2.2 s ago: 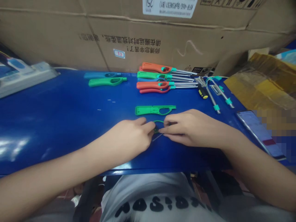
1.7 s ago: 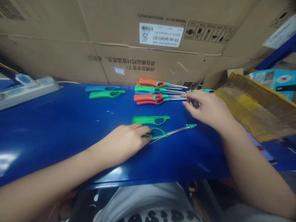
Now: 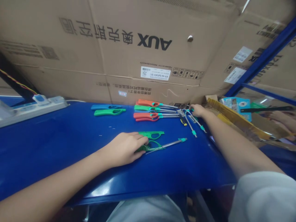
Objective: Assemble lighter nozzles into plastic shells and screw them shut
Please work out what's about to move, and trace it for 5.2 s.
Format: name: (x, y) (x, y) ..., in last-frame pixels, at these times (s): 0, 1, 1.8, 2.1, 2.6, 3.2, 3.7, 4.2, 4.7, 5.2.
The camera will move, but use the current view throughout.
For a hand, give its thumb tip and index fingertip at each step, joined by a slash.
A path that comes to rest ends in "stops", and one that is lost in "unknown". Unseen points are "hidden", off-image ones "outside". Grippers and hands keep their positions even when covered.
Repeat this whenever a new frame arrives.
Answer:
metal lighter nozzle with teal tip: (172, 143) (170, 144) (170, 144) (170, 144) (170, 144) (170, 145) (161, 146) (160, 147) (168, 149) (173, 147)
left hand: (143, 150)/(144, 147) (142, 143)/(145, 141) (143, 143)/(144, 142) (143, 143)/(143, 141) (140, 149)/(144, 145) stops

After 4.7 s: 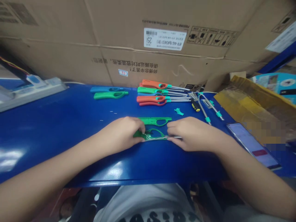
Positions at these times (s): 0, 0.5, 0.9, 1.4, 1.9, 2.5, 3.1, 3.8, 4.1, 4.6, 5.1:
green lighter shell base half: (148, 135) (148, 135) (148, 135) (146, 135) (145, 135) (145, 135) (146, 133) (146, 132) (150, 131) (153, 131) (153, 134)
metal lighter nozzle with teal tip: (176, 137) (181, 135) (181, 135) (171, 136) hidden hidden hidden (168, 132) (171, 132) (173, 131) (170, 133)
small teal plastic trigger: (179, 112) (177, 112) (179, 112) (159, 130) (153, 133) (152, 134) (152, 134) (152, 132) (157, 132) (159, 129) (158, 132)
left hand: (142, 138)/(143, 134) (143, 138)/(144, 134) (143, 140)/(146, 133) (143, 139)/(149, 132) (144, 138)/(149, 133) (144, 139)/(149, 129) (151, 134)/(150, 135) (151, 133)/(152, 133) (153, 133)/(155, 127) (149, 135)/(154, 129) (149, 137)/(152, 133)
right hand: (171, 136)/(175, 140) (179, 110)/(177, 110) (181, 113)/(181, 110) (164, 131)/(164, 133) (160, 135)/(159, 137) (158, 136)/(159, 138) (157, 137)/(158, 132) (163, 133)/(165, 134) (171, 133)/(172, 135) (174, 132)/(174, 133) (169, 134)/(173, 135)

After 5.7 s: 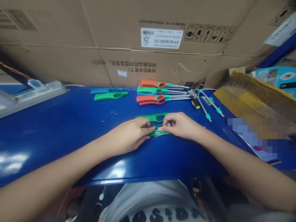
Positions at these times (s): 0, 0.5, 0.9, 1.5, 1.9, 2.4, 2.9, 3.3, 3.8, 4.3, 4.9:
metal lighter nozzle with teal tip: (176, 130) (179, 130) (173, 131) (185, 125) (185, 126) (185, 126) (184, 126) (186, 126) (198, 124) (198, 124) hidden
small silvery gas cartridge: hidden hidden hidden hidden hidden hidden hidden hidden (149, 116) (150, 120) (152, 124)
left hand: (148, 136)/(156, 130) (150, 135)/(156, 131) (148, 135)/(156, 130) (147, 133)/(154, 128) (146, 134)/(153, 126) (147, 133)/(150, 126) (147, 134)/(148, 129) (148, 133)/(149, 127) (159, 122)/(161, 119) (156, 119)/(150, 125) (158, 124)/(156, 128)
right hand: (159, 129)/(166, 130) (172, 128)/(176, 128) (172, 131)/(177, 131) (205, 101)/(201, 93) (208, 100)/(209, 94) (206, 99)/(207, 96) (205, 96)/(206, 92) (203, 99)/(205, 100) (152, 129)/(156, 126) (161, 135)/(159, 135) (158, 130)/(156, 129)

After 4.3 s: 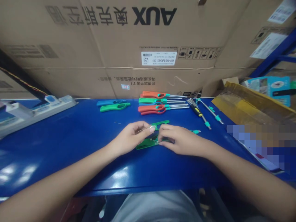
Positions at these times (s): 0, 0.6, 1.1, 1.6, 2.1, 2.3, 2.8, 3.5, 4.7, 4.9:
small silvery gas cartridge: (151, 129) (153, 133) (153, 133) (153, 134) (153, 135) (154, 135) (155, 136) (155, 132) stops
left hand: (156, 128)/(151, 134) (159, 133)/(157, 136) (159, 134)/(157, 137) (158, 134)/(156, 137) (158, 135)/(157, 138) (158, 137)/(158, 138) (158, 138)/(159, 138) (158, 135)/(158, 134) stops
right hand: (162, 143)/(160, 144) (158, 138)/(157, 138) (158, 134)/(157, 136) (158, 135)/(158, 138) (158, 136)/(159, 139) (157, 137)/(160, 139) (157, 138)/(161, 140) (157, 133)/(160, 135) (157, 133)/(160, 137) (157, 132)/(158, 135)

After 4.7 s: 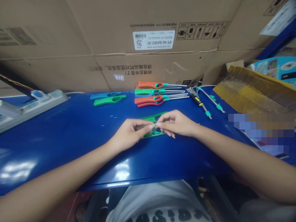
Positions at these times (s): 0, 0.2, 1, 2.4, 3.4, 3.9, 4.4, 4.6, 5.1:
green lighter shell cover half: (152, 118) (152, 118) (152, 118) (152, 118) (152, 118) (152, 118) (152, 118) (152, 118) (147, 121)
metal lighter nozzle with teal tip: hidden hidden hidden (189, 124) (168, 131) (170, 132) (192, 125) stops
small silvery gas cartridge: (153, 126) (152, 125) (150, 126) (141, 135) (141, 136) (142, 136) (141, 136) (142, 136) (139, 136)
left hand: (156, 127)/(157, 125) (157, 127)/(156, 125) (154, 129)/(152, 125) (142, 139)/(144, 137) (136, 139)/(140, 138) (137, 138)/(140, 139) (138, 139)/(139, 139) (138, 138)/(138, 139) (140, 128)/(139, 125)
right hand: (154, 126)/(158, 129) (155, 125)/(156, 127) (154, 125)/(155, 125) (162, 148)/(147, 136) (162, 133)/(162, 136) (162, 135)/(155, 131) (161, 149)/(147, 136) (159, 150)/(146, 135) (165, 121)/(157, 120)

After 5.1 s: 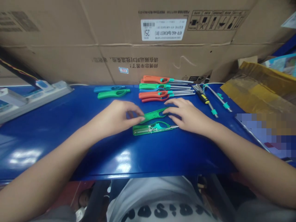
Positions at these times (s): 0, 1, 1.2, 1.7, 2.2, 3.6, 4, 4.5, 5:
green lighter shell cover half: (152, 115) (152, 127) stops
metal lighter nozzle with teal tip: (175, 127) hidden hidden hidden hidden hidden hidden (199, 120) (197, 118)
left hand: (144, 122)/(143, 120) (144, 134)/(145, 129) (144, 134)/(146, 129) (144, 134)/(145, 128) stops
right hand: (169, 117)/(162, 116) (160, 131)/(157, 123) (160, 132)/(158, 124) (160, 133)/(160, 124) (159, 133)/(159, 124) (160, 133)/(159, 125) (160, 133)/(159, 124) (160, 132)/(159, 124) (161, 131)/(158, 123)

